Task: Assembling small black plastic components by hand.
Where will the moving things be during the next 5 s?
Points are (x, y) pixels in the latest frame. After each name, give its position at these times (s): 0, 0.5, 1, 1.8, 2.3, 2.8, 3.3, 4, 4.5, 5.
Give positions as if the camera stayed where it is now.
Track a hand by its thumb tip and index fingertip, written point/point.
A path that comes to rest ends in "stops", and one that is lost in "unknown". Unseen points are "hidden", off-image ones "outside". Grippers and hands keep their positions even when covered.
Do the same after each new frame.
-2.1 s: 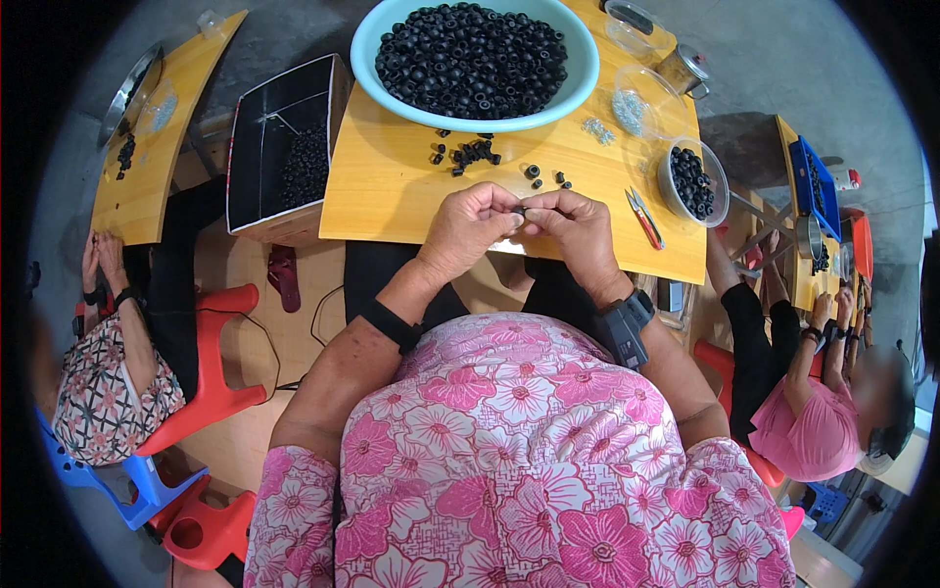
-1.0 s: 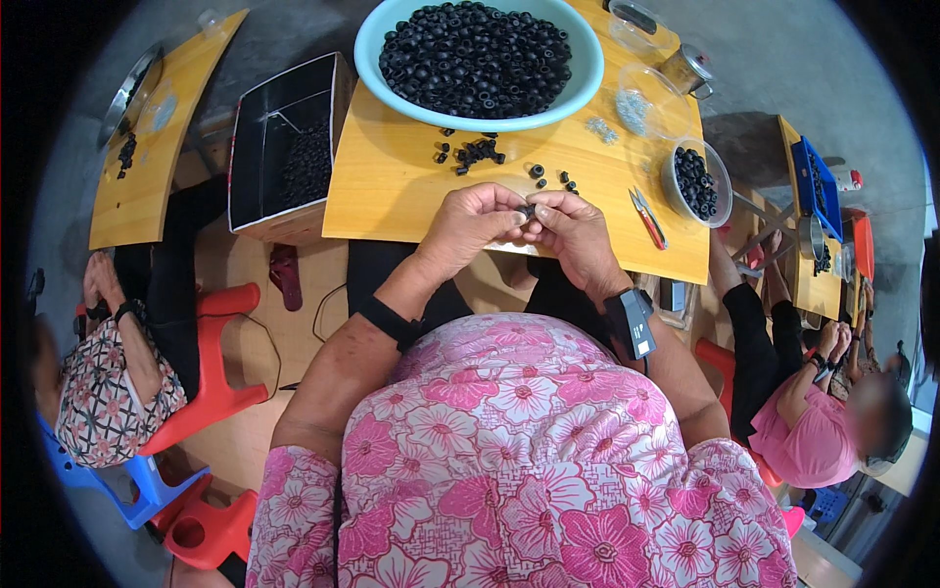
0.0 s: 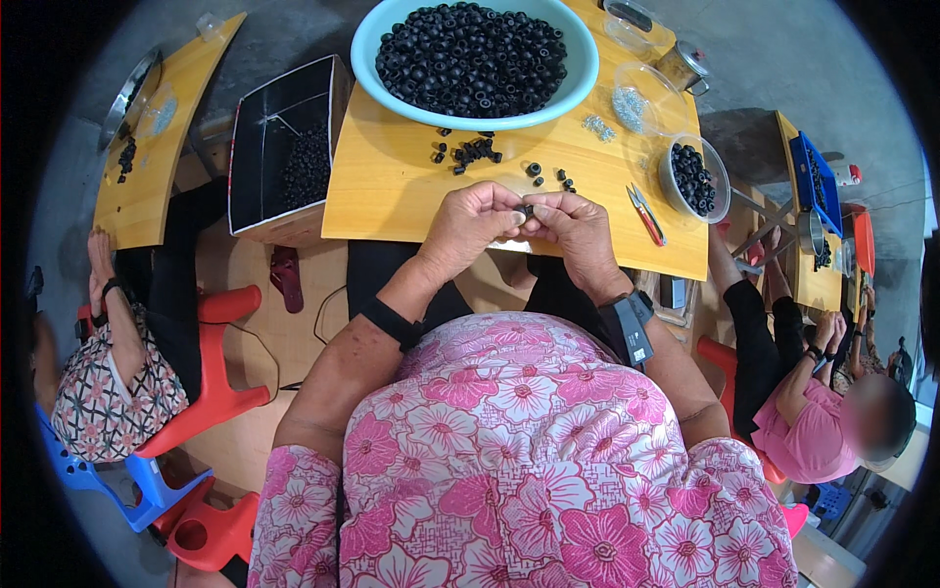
black plastic cap assembly: (526, 210) (524, 215) (525, 217) (528, 219) (526, 221) (520, 217) (523, 218) (523, 221) (635, 171) hidden
left hand: (518, 216)/(521, 209) (517, 221)/(522, 213) (517, 224)/(523, 213) (522, 224)/(529, 211) stops
right hand: (537, 208)/(526, 202) (537, 211)/(525, 209) (533, 213)/(523, 206) (540, 213)/(528, 228) (539, 216)/(524, 227) (527, 223)/(518, 222) (526, 226)/(519, 216) (526, 228)/(518, 221) (627, 179)/(630, 171) (639, 180)/(642, 164)

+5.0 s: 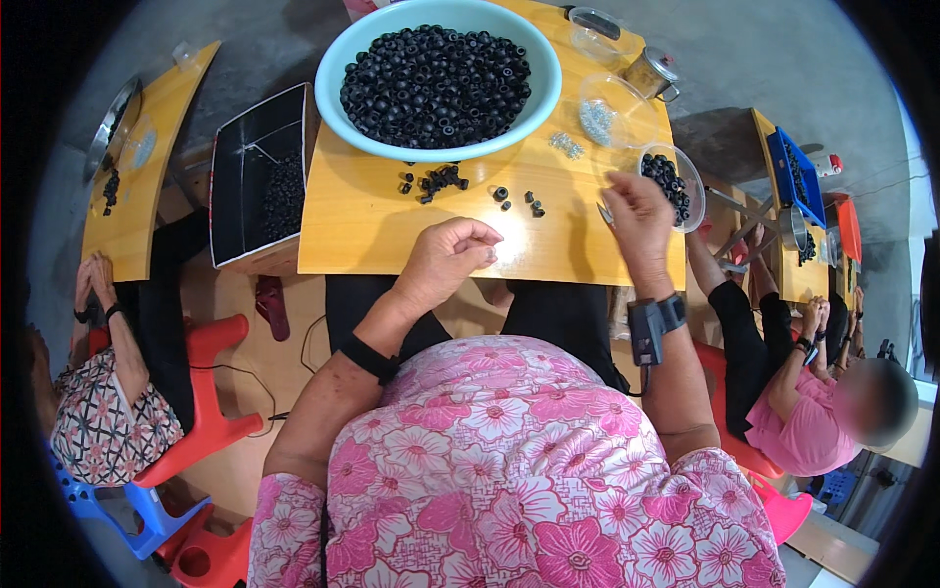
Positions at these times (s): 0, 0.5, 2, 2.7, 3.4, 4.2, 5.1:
round black plastic cap: (501, 194) (502, 198) (491, 245) (486, 235) (482, 229) stops
left hand: (491, 253)/(499, 241) (494, 255)/(501, 248) (485, 244)/(489, 241) (480, 241)/(484, 235) (477, 236)/(481, 231) (478, 235)/(482, 230) (480, 227)/(486, 224)
right hand: (608, 193)/(610, 177) (508, 210)/(507, 193) (531, 245)/(529, 235) (583, 168)/(582, 145) (566, 181)/(561, 168) (541, 167)/(538, 162) (528, 210)/(527, 201)

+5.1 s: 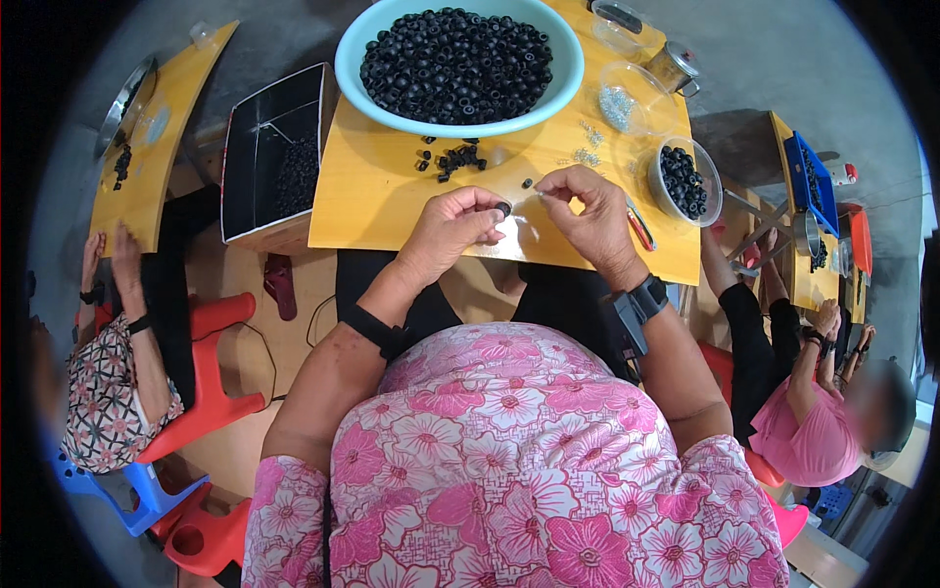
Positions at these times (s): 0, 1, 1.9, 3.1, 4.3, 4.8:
small black plastic insert: (527, 184) (527, 184) (527, 184) (516, 211) stops
tiny metal spring: (535, 196) (508, 211) hidden hidden hidden hidden
right hand: (546, 198)/(545, 189) (517, 223)/(516, 214) (565, 196)/(563, 185) (523, 218)/(515, 206) stops

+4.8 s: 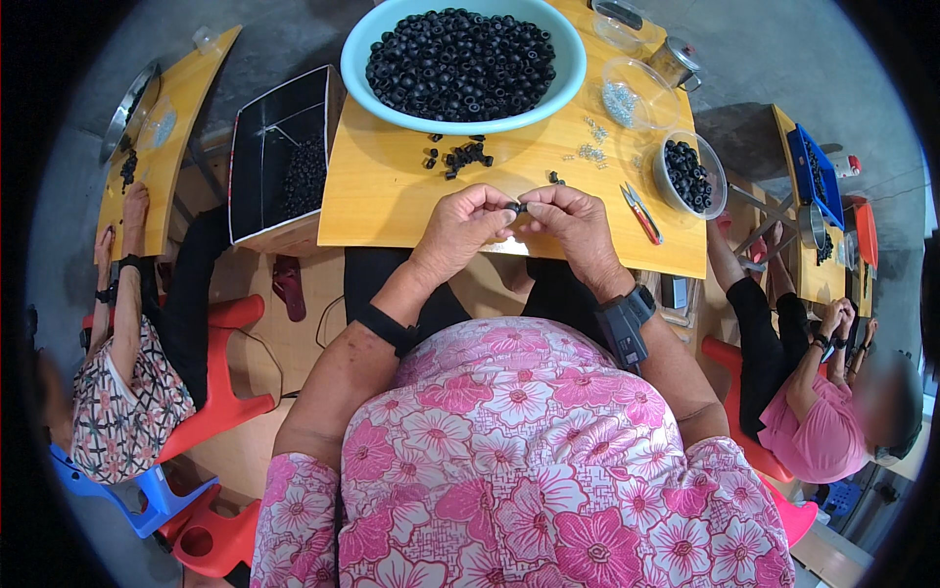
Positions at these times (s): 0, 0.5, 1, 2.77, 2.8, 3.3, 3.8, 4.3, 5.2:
left hand: (510, 212)/(511, 209) (508, 212)/(511, 208) (510, 213)/(513, 210) (512, 223)/(515, 211) (512, 224)/(515, 211) (511, 222)/(513, 214) (515, 225)/(520, 201) stops
right hand: (531, 206)/(523, 203) (531, 203)/(523, 203) (528, 201)/(523, 204) (534, 208)/(515, 221) (534, 208)/(515, 221) (531, 203)/(512, 218) (523, 208)/(514, 225) (521, 222)/(509, 221) (524, 207)/(512, 221)

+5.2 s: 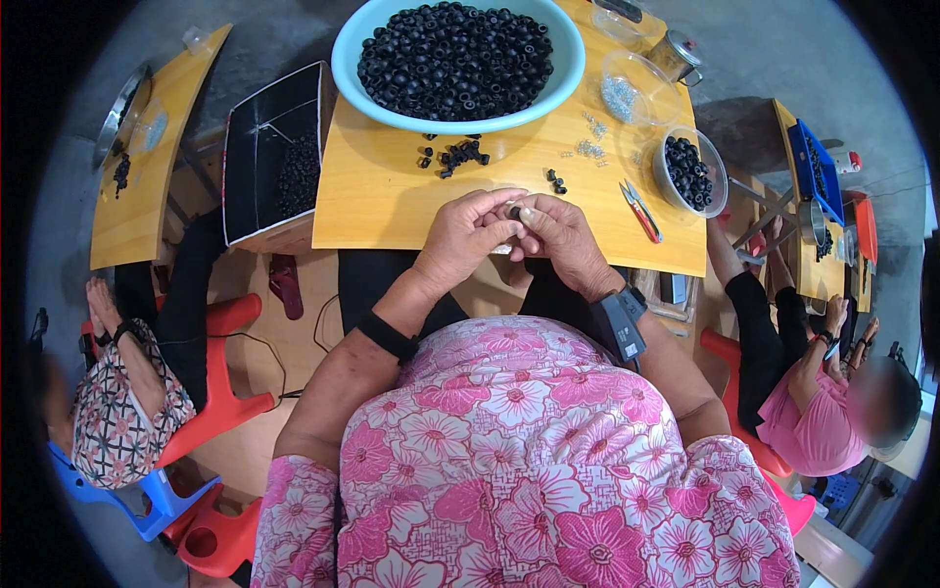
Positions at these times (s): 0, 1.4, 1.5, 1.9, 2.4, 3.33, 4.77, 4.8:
round black plastic cap: (514, 213) hidden hidden (531, 210) (544, 206) hidden hidden hidden
left hand: (520, 228)/(525, 204) (519, 216)/(522, 203) (512, 212)/(519, 199) (503, 207)/(519, 193) (504, 206)/(516, 194) (504, 221)/(516, 202) (424, 180)/(420, 172) (425, 182)/(420, 173)
right hand: (524, 207)/(512, 221) (519, 211)/(506, 218) (524, 205)/(510, 216) (553, 197)/(523, 211) (565, 194)/(537, 209) (683, 171)/(693, 159) (463, 140)/(462, 89) (461, 142)/(458, 92)

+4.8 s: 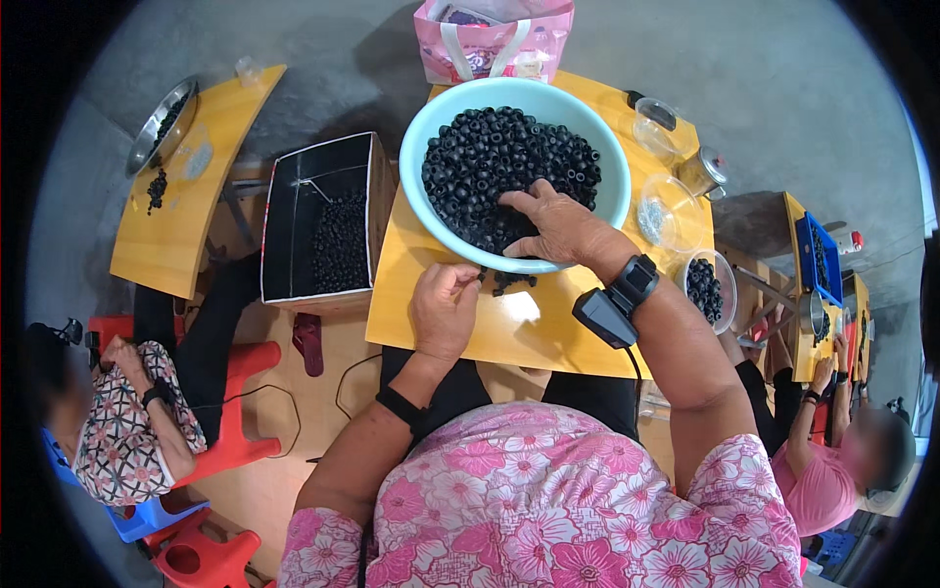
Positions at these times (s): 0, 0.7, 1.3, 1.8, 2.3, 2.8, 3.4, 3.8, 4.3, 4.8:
handful of black plastic caps: hidden (510, 224) (521, 199) (611, 186) (608, 278) (578, 282) (534, 271) (528, 264) (529, 261) (520, 270)
left hand: (473, 284)/(470, 276) (477, 282)/(475, 270) (478, 277)/(477, 267) (479, 282)/(477, 271) (509, 300)/(505, 257) (511, 299)/(508, 261) (516, 305)/(508, 261) (510, 295)/(507, 255) (511, 295)/(512, 250) (512, 292)/(511, 248)
right hand: (511, 252)/(510, 198) (519, 241)/(503, 220) (517, 214)/(513, 202) (587, 189)/(587, 185) (593, 282)/(593, 274) (569, 285)/(570, 275) (523, 295)/(522, 276) (518, 292)/(511, 269) (521, 290)/(511, 264) (527, 283)/(520, 260)

